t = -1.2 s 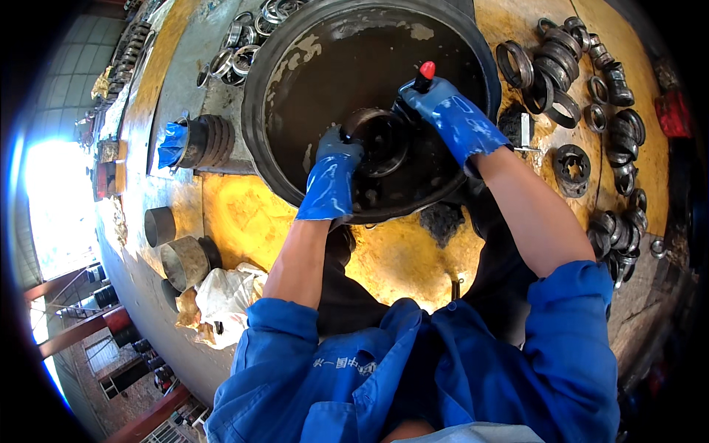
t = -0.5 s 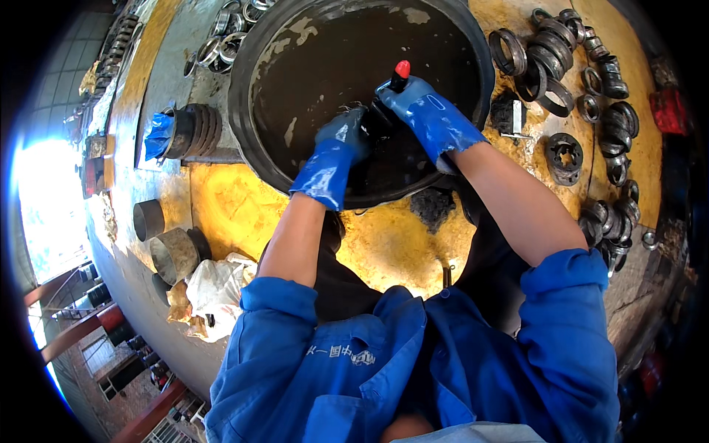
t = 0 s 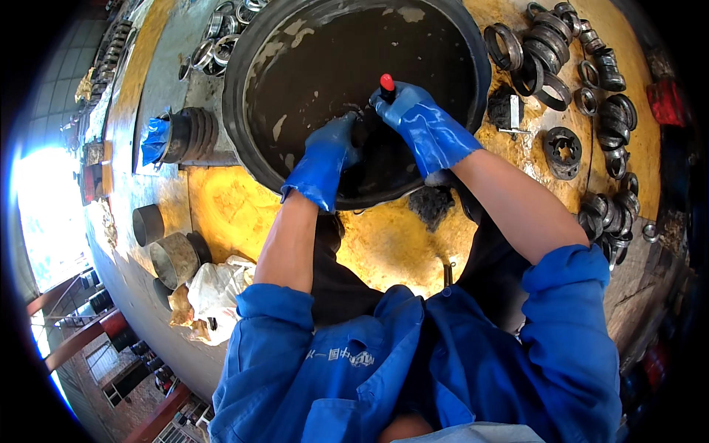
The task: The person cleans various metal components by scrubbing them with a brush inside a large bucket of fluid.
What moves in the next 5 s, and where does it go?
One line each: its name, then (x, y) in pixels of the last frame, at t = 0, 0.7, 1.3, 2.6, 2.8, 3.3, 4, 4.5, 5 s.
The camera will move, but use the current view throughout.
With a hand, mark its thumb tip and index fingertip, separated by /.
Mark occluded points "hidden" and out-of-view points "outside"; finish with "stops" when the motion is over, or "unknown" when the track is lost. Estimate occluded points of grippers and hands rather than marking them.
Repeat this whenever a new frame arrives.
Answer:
brush with red-tipped black handle: (384, 97) (380, 96) (376, 98) (377, 103) (369, 109) (402, 94) (371, 118) (408, 84) (404, 92)
dark metal bearing ring: (363, 131) (362, 130) (362, 128) (361, 128) (353, 132) (364, 121) (362, 127) (380, 107) (382, 110)
left hand: (362, 149)/(354, 117) (368, 143)/(361, 110) (365, 139)/(358, 116) (353, 141)/(349, 121) (359, 139)/(355, 124) (357, 142)/(349, 121) (360, 118)/(358, 113) (367, 118)/(364, 107) (371, 115)/(369, 104)
right hand: (376, 99)/(383, 97) (370, 93)/(373, 91) (364, 99)/(369, 96) (364, 104)/(367, 100) (354, 115)/(357, 107) (401, 82)/(407, 85) (364, 110)/(358, 100) (415, 82)/(414, 77) (404, 88)/(402, 83)

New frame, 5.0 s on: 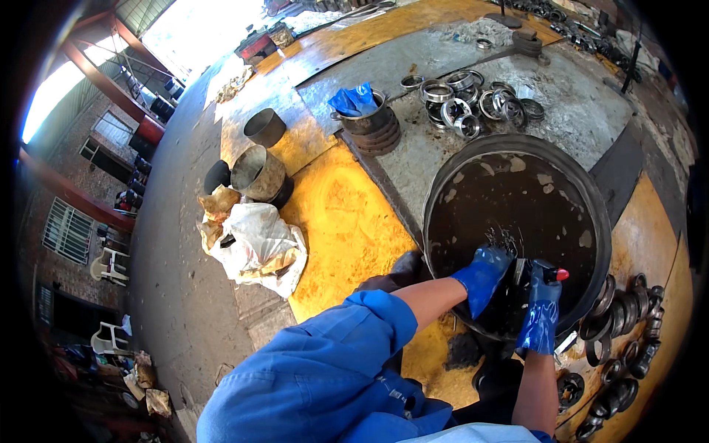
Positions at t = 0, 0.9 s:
left hand: (502, 266)/(506, 258) (494, 252)/(497, 240)

